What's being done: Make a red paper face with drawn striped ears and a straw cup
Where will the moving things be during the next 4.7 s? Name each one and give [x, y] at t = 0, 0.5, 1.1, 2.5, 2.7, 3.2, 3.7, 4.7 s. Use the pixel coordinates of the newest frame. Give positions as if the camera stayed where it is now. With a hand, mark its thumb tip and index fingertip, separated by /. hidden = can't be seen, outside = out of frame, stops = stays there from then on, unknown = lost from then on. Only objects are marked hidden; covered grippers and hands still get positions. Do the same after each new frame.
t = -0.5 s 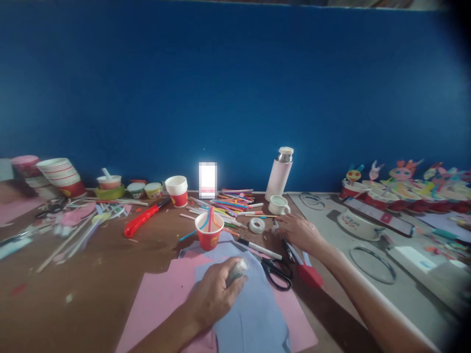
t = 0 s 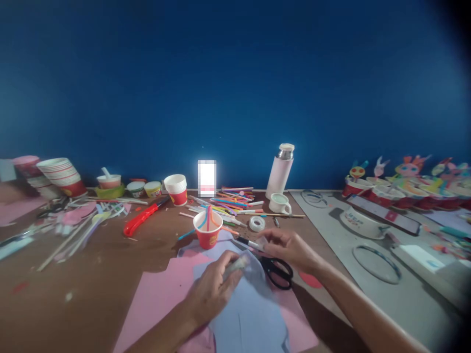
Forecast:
small clear glue bottle: [235, 267] [236, 266] [236, 271] [271, 211] stops
small clear glue cap: [261, 242] [252, 255] [248, 263] hidden hidden hidden hidden hidden
white tape roll: [257, 224] [257, 224] [257, 224] [256, 223] [257, 224] [244, 268] [249, 271] [252, 283]
left hand: [242, 269]/[242, 269] [243, 269]/[243, 267] [242, 274]/[243, 274] [243, 277]/[249, 279] [242, 273]/[246, 280] [241, 264]/[241, 276] [252, 283]/[251, 285] [246, 291]/[250, 292]
right hand: [265, 243]/[258, 236] [256, 256]/[247, 250] [249, 266]/[242, 260] [255, 227]/[258, 231] [260, 227]/[261, 230] [250, 285]/[247, 282] [257, 274]/[247, 254] [252, 282]/[251, 279]

